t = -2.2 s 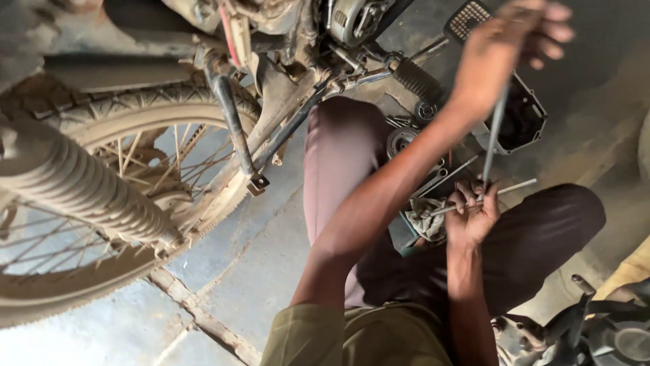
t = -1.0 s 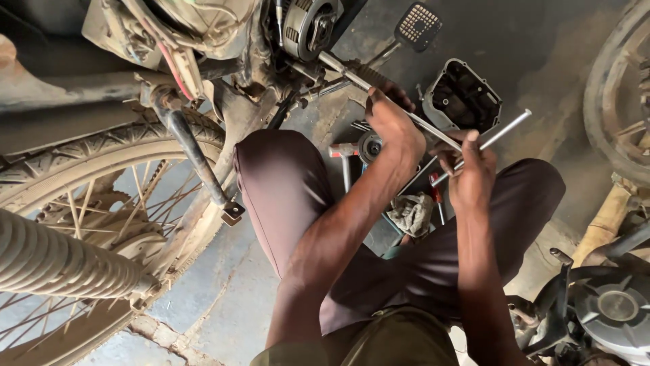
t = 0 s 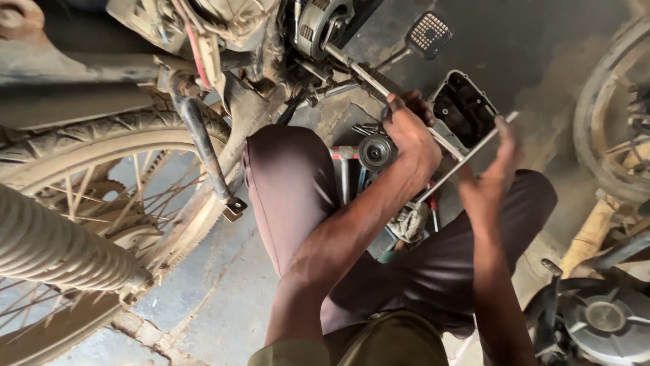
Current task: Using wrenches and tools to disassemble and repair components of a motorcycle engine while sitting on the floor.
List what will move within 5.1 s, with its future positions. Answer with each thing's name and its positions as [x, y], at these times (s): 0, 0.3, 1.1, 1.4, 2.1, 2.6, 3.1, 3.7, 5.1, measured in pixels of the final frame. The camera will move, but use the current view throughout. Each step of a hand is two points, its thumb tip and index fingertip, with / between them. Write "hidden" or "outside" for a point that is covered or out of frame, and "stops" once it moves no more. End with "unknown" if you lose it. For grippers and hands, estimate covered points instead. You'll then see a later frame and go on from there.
steel T-handle socket wrench: [404, 110] [409, 109] [401, 97] [406, 99] [410, 102] [412, 104] [410, 100] [407, 104] [427, 107]
left hand: [388, 94]/[417, 93] [385, 91]/[416, 92] [382, 84]/[416, 83] [388, 81]/[423, 83] [399, 86]/[425, 90] [405, 87]/[429, 90] [422, 83]/[434, 87] [422, 88]/[431, 94] [374, 55]/[384, 56]
right hand: [463, 147]/[490, 121] [459, 192]/[473, 178] [405, 210]/[397, 195] [488, 155]/[489, 135] [440, 194]/[442, 186] [467, 165]/[463, 151] [514, 145]/[524, 127] [451, 185]/[452, 176] [493, 145]/[477, 144]

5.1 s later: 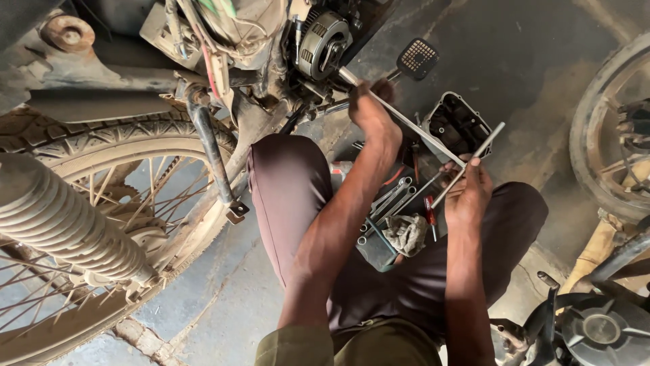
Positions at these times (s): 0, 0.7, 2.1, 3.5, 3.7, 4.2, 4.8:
steel T-handle socket wrench: [414, 126] [423, 132] [408, 113] [408, 110] [403, 110] stops
left hand: [364, 81]/[374, 83] [355, 70]/[373, 69] [361, 81]/[375, 74] [380, 93]/[405, 95] [381, 95]/[407, 96] [372, 96]/[402, 101] [399, 88]/[408, 101]
right hand: [476, 159]/[462, 159] [481, 177]/[472, 178] [467, 155]/[455, 147] [466, 161]/[489, 133] [473, 172]/[493, 157] [441, 193]/[445, 181] [442, 191]/[436, 174]

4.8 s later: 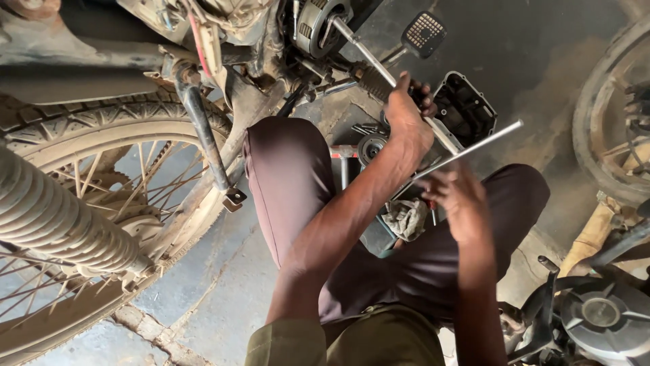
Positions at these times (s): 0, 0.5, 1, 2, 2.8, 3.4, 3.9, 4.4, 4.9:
steel T-handle socket wrench: [406, 98] [407, 96] [402, 95] [399, 95] [404, 102] [434, 110] [438, 129] [449, 138] [410, 106]
left hand: [403, 70]/[413, 84] [412, 73]/[416, 87] [407, 77]/[412, 91] [414, 79]/[417, 93] [418, 87]/[423, 100] [382, 70]/[427, 77] [386, 45]/[412, 43] [372, 48]/[381, 49] [376, 73]/[401, 75]
right hand: [445, 180]/[440, 162] [484, 150]/[467, 142] [429, 184]/[430, 173] [438, 174]/[432, 163] [448, 167]/[444, 158] [475, 174]/[456, 181] [475, 192]/[455, 180] [485, 194]/[467, 189] [461, 162]/[441, 166]

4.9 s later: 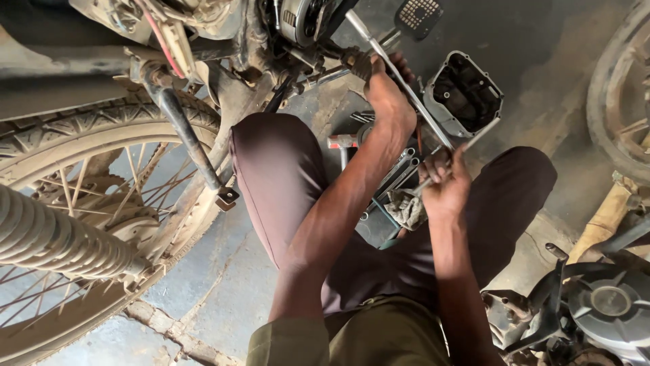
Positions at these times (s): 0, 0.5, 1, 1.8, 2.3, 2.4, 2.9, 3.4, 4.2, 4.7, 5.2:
steel T-handle socket wrench: [408, 89] [400, 86] [401, 84] [399, 80] [399, 79] [400, 78] [399, 80] [398, 79] [396, 75] [393, 83] [394, 82]
right hand: [465, 148]/[443, 152] [458, 138]/[440, 153] [459, 131]/[432, 130] [441, 135]/[472, 110] [447, 167]/[442, 159] [439, 170]/[430, 159] [459, 156]/[460, 140] [433, 165]/[435, 156] [457, 142]/[468, 119] [449, 166]/[453, 155] [418, 170]/[415, 161]

